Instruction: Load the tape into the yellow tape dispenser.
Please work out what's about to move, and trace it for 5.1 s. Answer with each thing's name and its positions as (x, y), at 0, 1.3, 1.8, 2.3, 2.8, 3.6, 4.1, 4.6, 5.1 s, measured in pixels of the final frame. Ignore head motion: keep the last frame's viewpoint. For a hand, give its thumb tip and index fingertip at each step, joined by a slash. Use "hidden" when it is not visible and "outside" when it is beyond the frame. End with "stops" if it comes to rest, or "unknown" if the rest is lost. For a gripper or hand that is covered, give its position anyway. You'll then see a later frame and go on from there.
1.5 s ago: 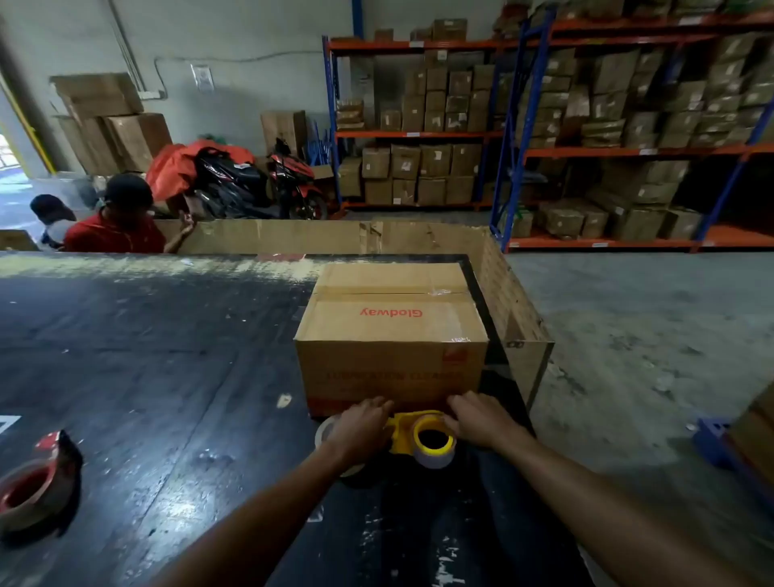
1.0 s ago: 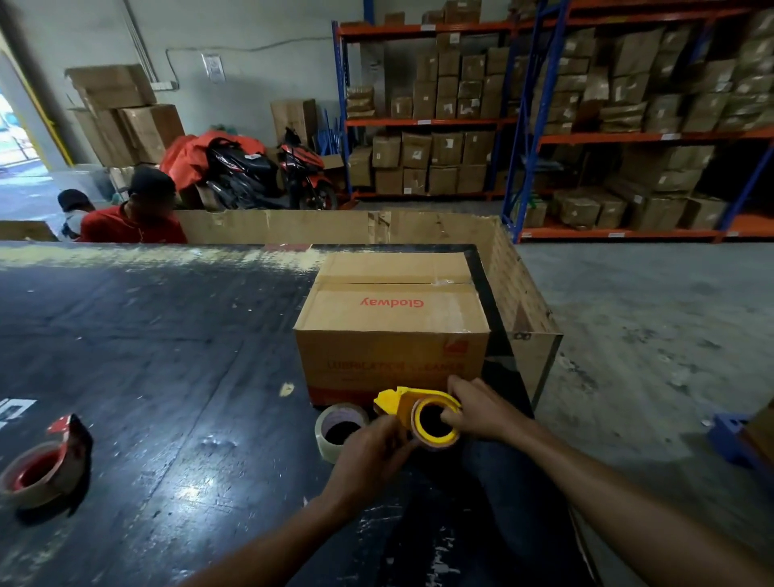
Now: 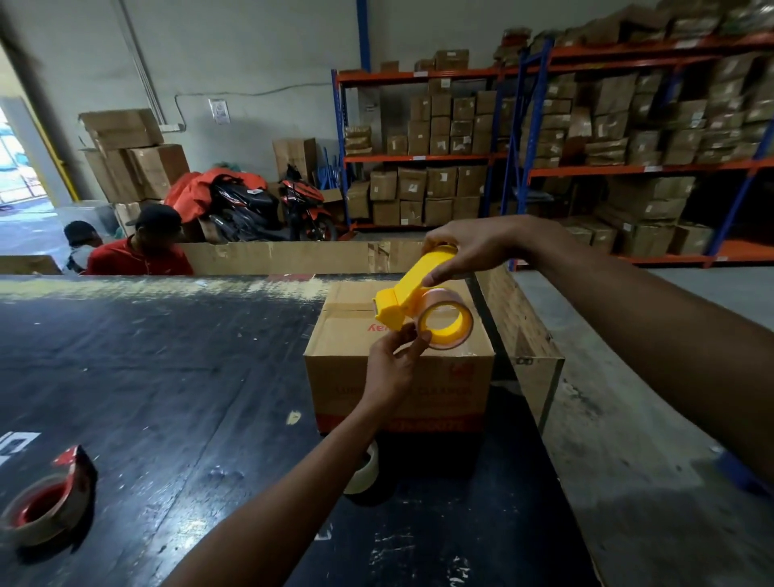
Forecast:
yellow tape dispenser: (421, 303) (407, 307) (381, 308) (379, 312) (376, 310) (373, 293) (388, 291) (385, 293) (396, 296)
empty white tape core: (444, 320) (444, 456) stops
clear tape roll: (362, 468) (362, 468) (345, 458) (342, 456) (368, 361) (376, 316) (399, 309) (396, 313) (405, 317)
left hand: (427, 328)/(425, 322) (412, 444)/(401, 456) (373, 466)/(337, 430) (369, 481)/(340, 435) (397, 399)/(349, 340) (414, 341)/(352, 298) (379, 337)/(362, 297) (360, 319)/(358, 310) (336, 304)/(335, 302)
right hand: (424, 278)/(419, 253) (401, 273)/(410, 264) (371, 281)/(382, 269) (370, 284)/(380, 273) (371, 284)/(381, 270) (385, 277)/(395, 274) (399, 291)/(391, 278) (395, 295)/(388, 286) (407, 300)/(395, 288)

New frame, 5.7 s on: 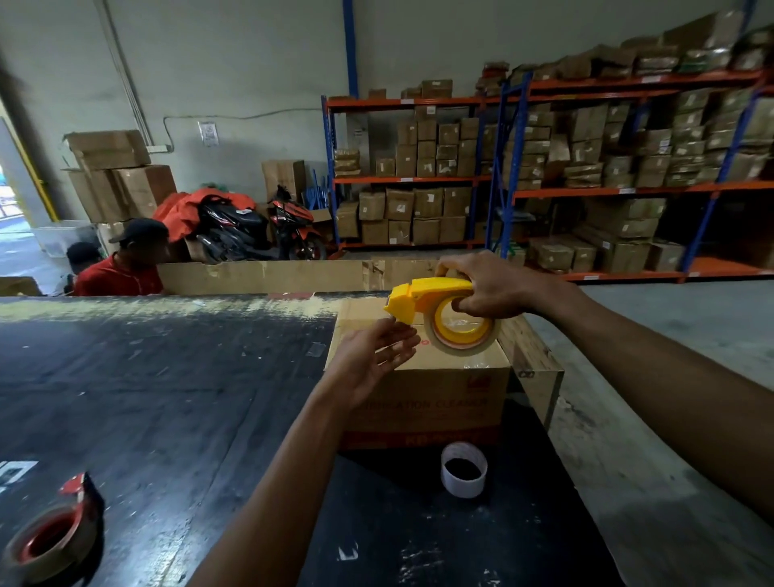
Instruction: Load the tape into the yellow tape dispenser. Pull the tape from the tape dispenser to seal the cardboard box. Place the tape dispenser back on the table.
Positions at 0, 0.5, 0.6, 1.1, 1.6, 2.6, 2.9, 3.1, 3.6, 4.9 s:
yellow tape dispenser: (439, 305) (437, 303) (437, 302) (476, 314) (476, 339) (462, 343) (467, 354) (466, 357) (474, 374) (437, 441)
clear tape roll: (462, 323) (462, 321) (461, 321) (494, 343) (493, 372) (483, 357) (490, 366) (490, 369) (497, 402) (458, 462)
left hand: (391, 319)/(407, 327) (398, 314)/(405, 319) (396, 310)/(404, 313) (441, 292)/(439, 299) (448, 304)/(455, 312) (457, 323)/(463, 319) (457, 329)/(462, 320) (464, 346)/(463, 321) (470, 342)/(465, 320) (431, 322)/(426, 311)
right hand: (448, 304)/(436, 280) (452, 306)/(434, 274) (454, 304)/(424, 265) (483, 321)/(472, 277) (468, 331)/(482, 317) (454, 329)/(475, 327) (457, 333)/(481, 333) (457, 334)/(477, 329) (463, 353)/(486, 353) (445, 434)/(443, 427)

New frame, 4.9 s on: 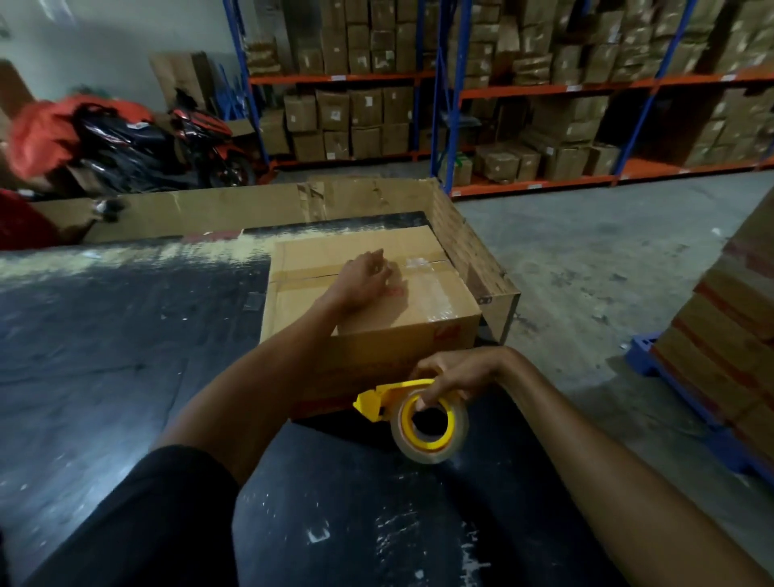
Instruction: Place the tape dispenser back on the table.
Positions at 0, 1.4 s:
yellow tape dispenser: (405, 408) (319, 437)
clear tape roll: (429, 427) (337, 448)
left hand: (387, 267)/(379, 252) (328, 299)/(322, 280)
right hand: (413, 402)/(410, 388) (333, 410)/(340, 407)

